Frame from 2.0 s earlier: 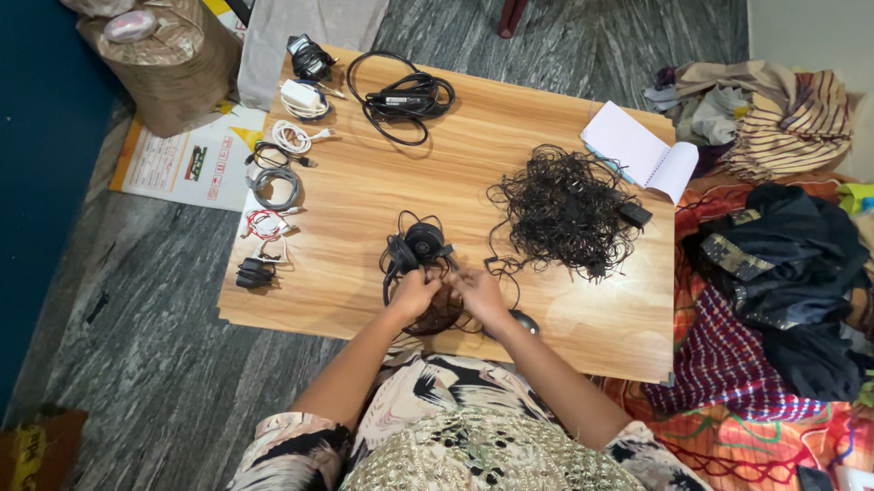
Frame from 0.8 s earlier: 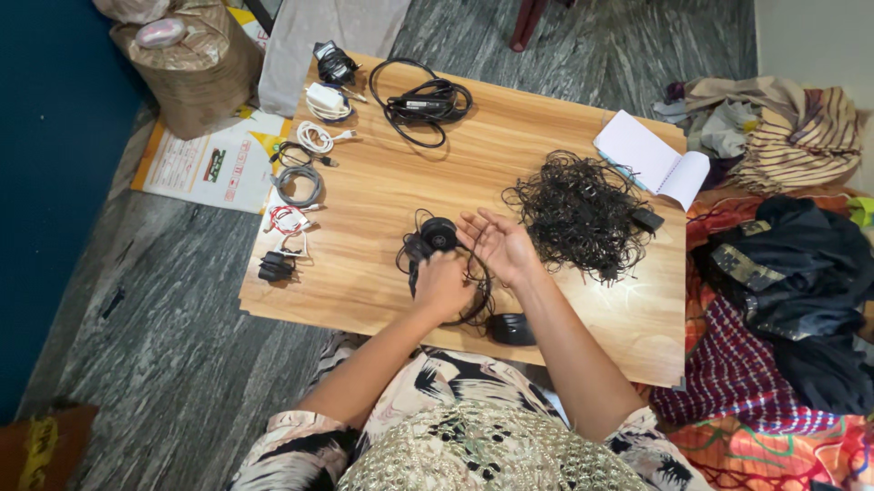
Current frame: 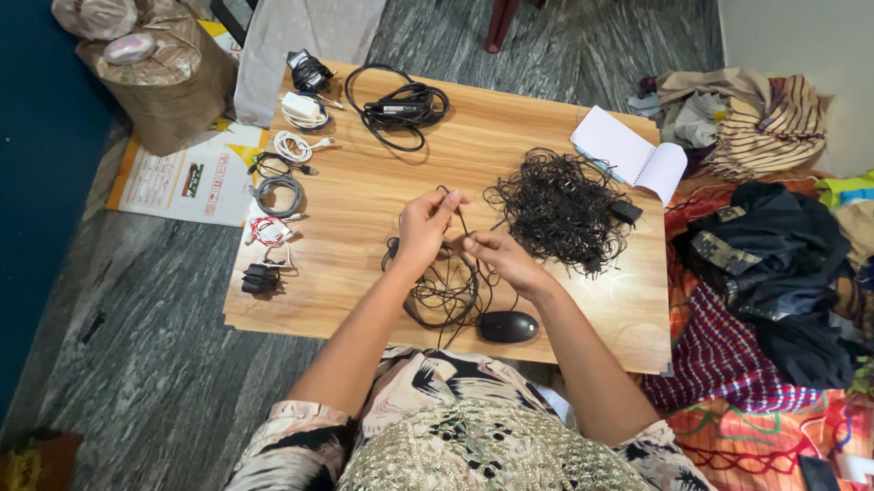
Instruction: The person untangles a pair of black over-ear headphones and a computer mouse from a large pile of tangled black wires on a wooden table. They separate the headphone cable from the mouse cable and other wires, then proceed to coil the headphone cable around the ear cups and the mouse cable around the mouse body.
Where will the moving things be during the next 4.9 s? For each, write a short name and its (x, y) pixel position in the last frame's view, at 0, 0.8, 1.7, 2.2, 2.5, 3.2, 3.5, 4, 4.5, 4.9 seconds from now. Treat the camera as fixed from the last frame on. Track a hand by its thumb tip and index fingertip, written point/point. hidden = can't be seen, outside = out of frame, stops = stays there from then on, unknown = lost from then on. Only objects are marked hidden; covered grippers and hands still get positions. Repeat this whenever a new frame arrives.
black wired computer mouse: (507, 326) (498, 299) (470, 301) (467, 268) (484, 259) (475, 244) (461, 247) (468, 244) (419, 201) (492, 211)
left hand: (455, 197)/(463, 205) (466, 257)/(468, 261) (474, 235)/(478, 251) (443, 209)/(448, 217) (454, 244)/(461, 249) (449, 229)/(446, 223) (455, 231)/(451, 246) (466, 242)/(457, 256) (413, 200)/(411, 202) (464, 203)/(474, 215)
right hand: (467, 245)/(455, 251) (499, 236)/(492, 225) (457, 325)/(468, 297) (449, 296)/(460, 262) (464, 285)/(477, 256) (463, 273)/(471, 244) (458, 281)/(463, 242) (491, 235)/(475, 228) (490, 278)/(498, 282) (473, 235)/(487, 200)

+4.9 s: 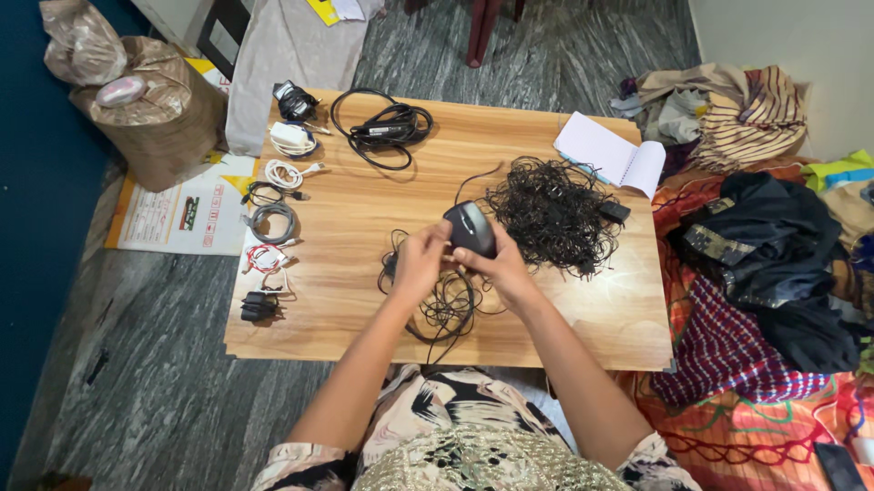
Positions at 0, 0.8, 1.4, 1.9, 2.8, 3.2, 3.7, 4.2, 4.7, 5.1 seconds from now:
black over-ear headphones with cable: (433, 289) (433, 289) (433, 289) (433, 289) (407, 290) (399, 283) (399, 280) (408, 278) (402, 300) (402, 300)
black wired computer mouse: (470, 230) (481, 231) (464, 260) (451, 259) stops
left hand: (444, 222)/(457, 233) (451, 285)/(442, 288) (408, 229)/(411, 236) (407, 229)/(414, 238) (384, 247)/(391, 261) (392, 259)/(401, 265) (367, 245)/(382, 255) (356, 245)/(370, 250) (358, 220)/(368, 211) (374, 215)/(385, 205)
right hand: (456, 254)/(468, 217) (468, 247)/(479, 213) (458, 265)/(470, 249) (455, 260)/(465, 238) (437, 267)/(437, 264) (416, 274)/(417, 262) (436, 262)/(433, 256) (455, 262)/(456, 259) (458, 304)/(467, 287) (405, 265)/(407, 265)

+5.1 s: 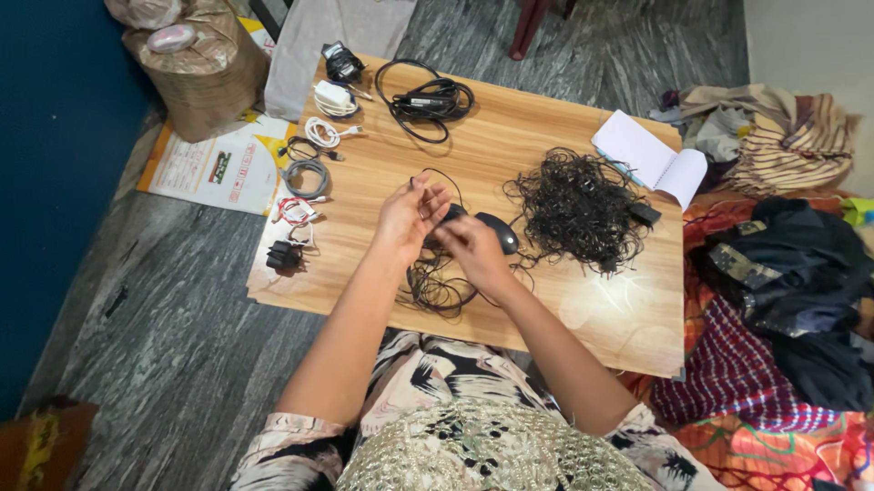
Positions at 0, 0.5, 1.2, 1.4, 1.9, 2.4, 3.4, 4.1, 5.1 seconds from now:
left hand: (416, 182)/(428, 175) (452, 212)/(465, 223) (437, 181)/(452, 185) (443, 195)/(459, 198) (462, 215)/(473, 223) (440, 187)/(455, 191) (440, 180)/(459, 188) (446, 175)/(457, 172) (441, 181)/(451, 174)
right hand: (441, 235)/(442, 235) (504, 161)/(486, 165) (461, 219)/(451, 230) (484, 188)/(466, 206) (523, 167)/(493, 184) (458, 229)/(450, 229) (436, 238)/(434, 241) (469, 232)/(458, 237) (467, 235)/(454, 229)

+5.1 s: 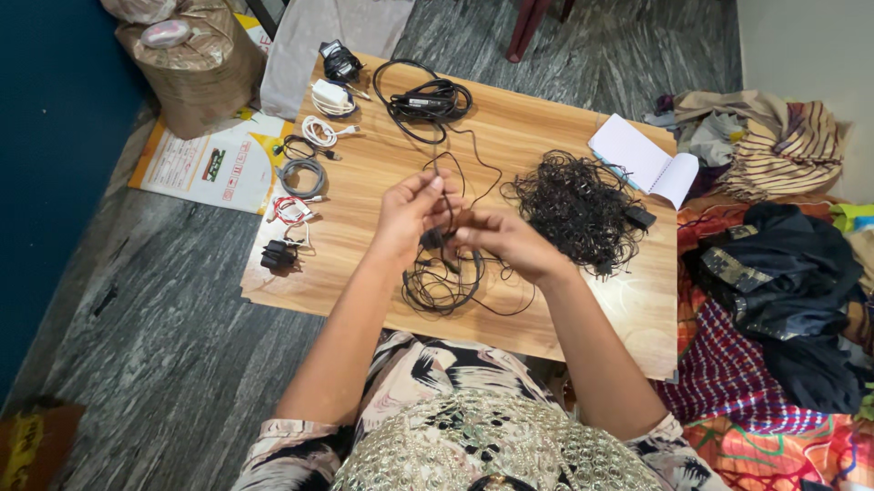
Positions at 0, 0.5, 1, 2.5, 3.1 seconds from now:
black wired computer mouse: (489, 237) (489, 237) (492, 222) (531, 197) (521, 223)
left hand: (436, 181)/(446, 174) (408, 186)/(418, 183) (423, 212)/(421, 205) (454, 200)/(453, 198) (471, 229)/(427, 199)
right hand: (463, 235)/(449, 229) (486, 247)/(493, 234) (478, 255)/(497, 233) (478, 252)/(469, 244) (498, 242)/(504, 245)

